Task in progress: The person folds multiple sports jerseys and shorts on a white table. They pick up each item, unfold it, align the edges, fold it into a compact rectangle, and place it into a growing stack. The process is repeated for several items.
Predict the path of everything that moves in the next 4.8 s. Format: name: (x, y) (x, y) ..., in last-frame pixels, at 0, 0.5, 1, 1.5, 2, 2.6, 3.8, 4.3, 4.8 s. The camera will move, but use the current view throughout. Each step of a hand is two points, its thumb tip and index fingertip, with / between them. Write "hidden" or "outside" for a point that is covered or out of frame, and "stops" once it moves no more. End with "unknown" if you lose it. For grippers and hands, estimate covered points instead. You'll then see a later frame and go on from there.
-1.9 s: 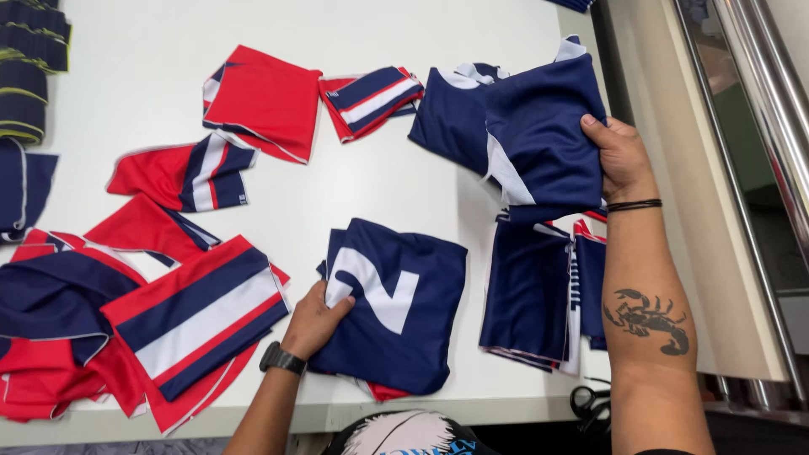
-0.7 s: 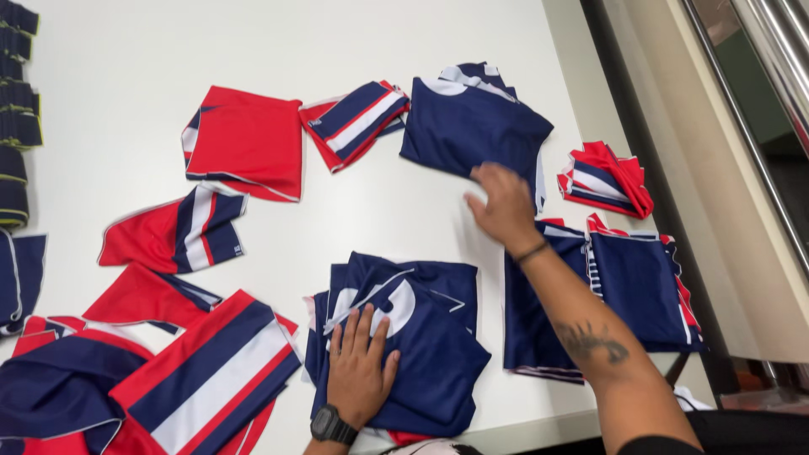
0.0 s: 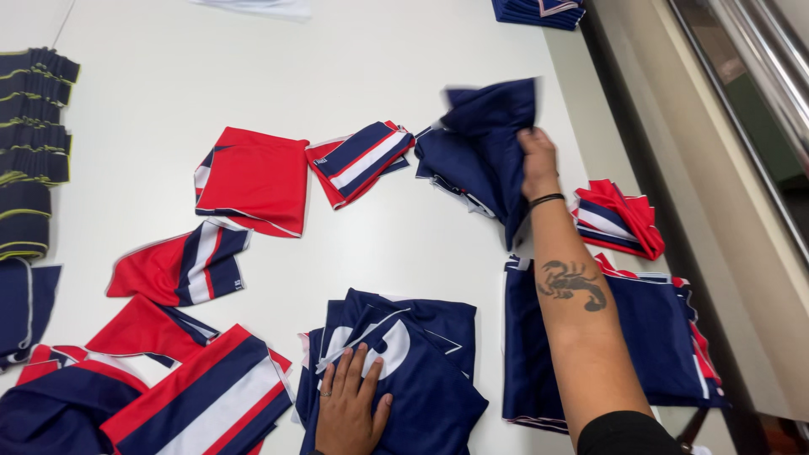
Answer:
navy jersey piece with white patch: (496, 139) (613, 193) (453, 274) (406, 358) (414, 380) (414, 380) hidden hidden hidden
folded navy jersey piece with white edging: (445, 162) (445, 162) (445, 162) (445, 162) (482, 151) (520, 146) (406, 380) (427, 386) (423, 370)
left hand: (389, 397)/(377, 360) (381, 394)/(371, 359) (310, 398)/(310, 364) (343, 377)/(333, 350) (387, 371)/(377, 336) (380, 378)/(371, 338) (329, 393)/(316, 368) (407, 400)/(414, 370) (423, 422)/(452, 401)
right hand: (518, 131)/(510, 122) (693, 175)/(666, 142) (460, 375)/(453, 344) (395, 439)/(399, 384) (493, 208)/(498, 195) (531, 143)/(534, 136) (489, 418)/(485, 381) (470, 420)/(480, 408) outside

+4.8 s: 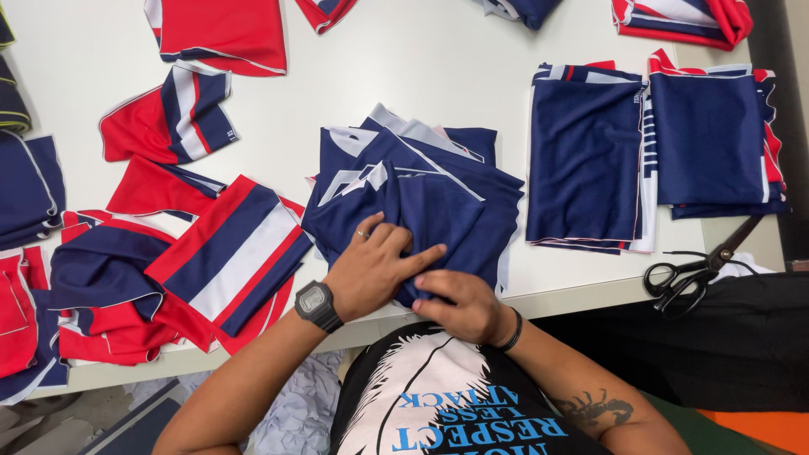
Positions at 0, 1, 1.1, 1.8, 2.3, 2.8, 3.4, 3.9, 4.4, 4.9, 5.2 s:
folded navy jersey piece with white edging: (404, 221) (361, 252) (371, 235) (392, 237) (392, 237) (392, 237) (392, 237) hidden hidden hidden hidden
folded navy jersey piece with red and white trim: (528, 10) (528, 10) (528, 10) outside outside (473, 158) (419, 113) (391, 190) (388, 251) (398, 251) (398, 251)
left hand: (404, 269)/(434, 248) (293, 297)/(294, 270) (291, 251)/(290, 225) (389, 235)/(370, 195) (381, 223)/(364, 187) (429, 159)/(398, 99) (377, 101)/(375, 100) (340, 242)/(357, 203) (369, 259)/(350, 221) (384, 262)/(368, 220) (380, 258)/(361, 219)
right hand: (426, 305)/(423, 299) (374, 301)/(367, 279) (393, 262)/(399, 236) (506, 33)/outside outside (528, 81)/(508, 44) (508, 61)/(476, 18) (471, 278)/(452, 247) (411, 256)/(407, 225) (465, 20)/outside (454, 25)/outside

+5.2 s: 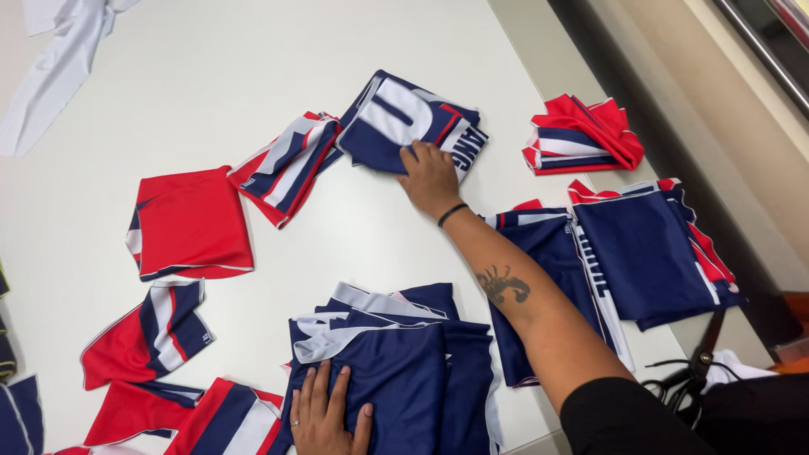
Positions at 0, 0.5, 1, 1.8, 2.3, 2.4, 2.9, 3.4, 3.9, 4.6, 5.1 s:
navy jersey panel printed ANG 0: (411, 126) (431, 165) (433, 155) (370, 396) stops
navy jersey panel printed GONZAGA 08: hidden (373, 181) (373, 181) (373, 181) (405, 160) (401, 173) (361, 265) (378, 286) (360, 390) stops
left hand: (367, 405)/(342, 368) (368, 410)/(346, 373) (363, 410)/(338, 373) (374, 420)/(355, 387) (375, 423)/(358, 393) (376, 423)/(358, 393) (328, 322)/(250, 259) (324, 305)/(332, 285) outside outside/(345, 449) (442, 444)/(424, 413)
right hand: (397, 181)/(402, 151) (446, 141)/(445, 147) (465, 117)/(459, 123) (412, 190)/(415, 174) (450, 152)/(461, 140) (444, 164)/(452, 151) (390, 220)/(340, 141) (407, 242)/(347, 177) (485, 432)/(464, 399) (453, 428)/(449, 406) (459, 412)/(442, 397)

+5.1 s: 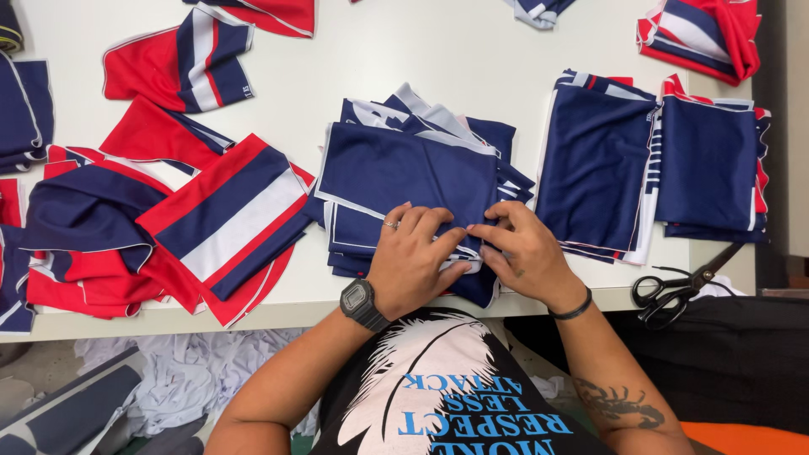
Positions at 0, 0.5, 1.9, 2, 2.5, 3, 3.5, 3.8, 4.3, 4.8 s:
navy jersey panel printed GONZAGA 08: (407, 187) (411, 187) (415, 165) (412, 161) (424, 173) (412, 192) (399, 175) (391, 171) (404, 168) (382, 183)
left hand: (466, 265)/(460, 231) (352, 136)/(357, 124) (355, 63)/(353, 71) (348, 54)/(350, 61) (414, 59)/(416, 37) (386, 133)/(389, 125) (311, 201)/(305, 196) (311, 190)/(312, 190) (301, 201)/(305, 194) (319, 214)/(314, 201)
right hand: (484, 249)/(475, 229) (486, 97)/(486, 96) (491, 86)/(491, 88) (492, 86)/(492, 87) (510, 78)/(510, 75) (504, 186)/(499, 174) (466, 227)/(463, 210) (349, 207)/(356, 184) (334, 195)/(341, 176) (406, 110)/(400, 120)

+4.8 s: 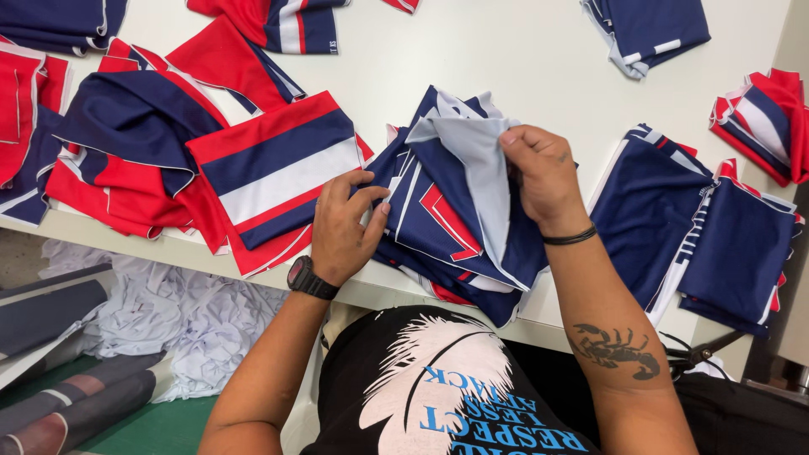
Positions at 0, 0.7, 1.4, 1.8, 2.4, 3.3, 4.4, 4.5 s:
navy jersey panel printed GONZAGA 08: (461, 202) (477, 209) (480, 201) (488, 199) (471, 214) (491, 201) (495, 163) (492, 161)
left hand: (385, 208)/(384, 194) (431, 171)/(428, 165) (464, 151)/(452, 139) (412, 232)/(410, 208) (385, 238)/(382, 225) (429, 226)/(433, 222) (549, 5)/outside (519, 28)/(523, 7)
right hand: (507, 138)/(495, 145) (539, 128)/(532, 130) (528, 132)/(527, 119) (548, 115)/(542, 106) (483, 154)/(484, 159) (523, 301)/(532, 270) (625, 105)/(618, 107) (615, 121)/(611, 119)

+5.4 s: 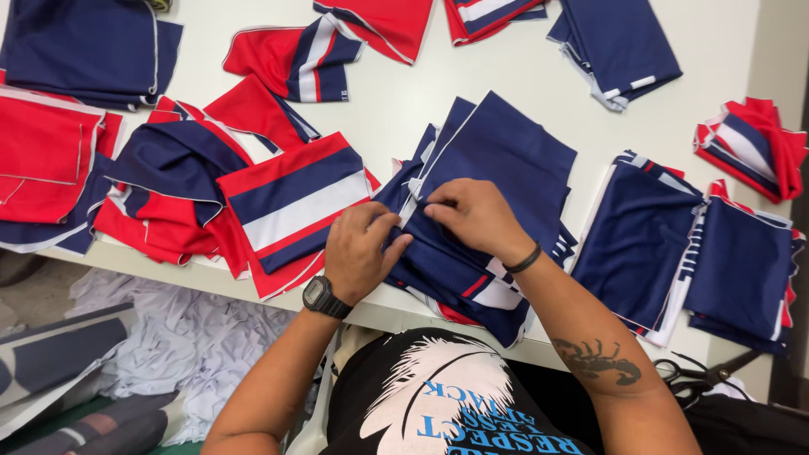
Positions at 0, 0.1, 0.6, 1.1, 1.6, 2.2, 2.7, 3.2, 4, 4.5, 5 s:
navy jersey panel printed GONZAGA 08: (487, 190) (491, 190) (532, 225) (553, 230) (567, 233) (659, 224) (763, 125) (669, 222) (506, 214) (521, 207) (551, 209)
left hand: (406, 240)/(400, 222) (411, 241)/(412, 221) (407, 246)/(414, 235) (408, 242)/(418, 233) (406, 233)/(417, 225) (464, 54)/(462, 51) outside (389, 9)/outside (415, 240)/(419, 219) (453, 217)/(451, 211) (542, 211)/(531, 198)
right hand: (430, 210)/(433, 202) (460, 195)/(462, 189) (659, 306)/(691, 296) (667, 324)/(673, 312) (683, 352)/(695, 337) outside outside outside (578, 285)/(597, 268) (525, 300)/(531, 296) (492, 258)/(530, 229)

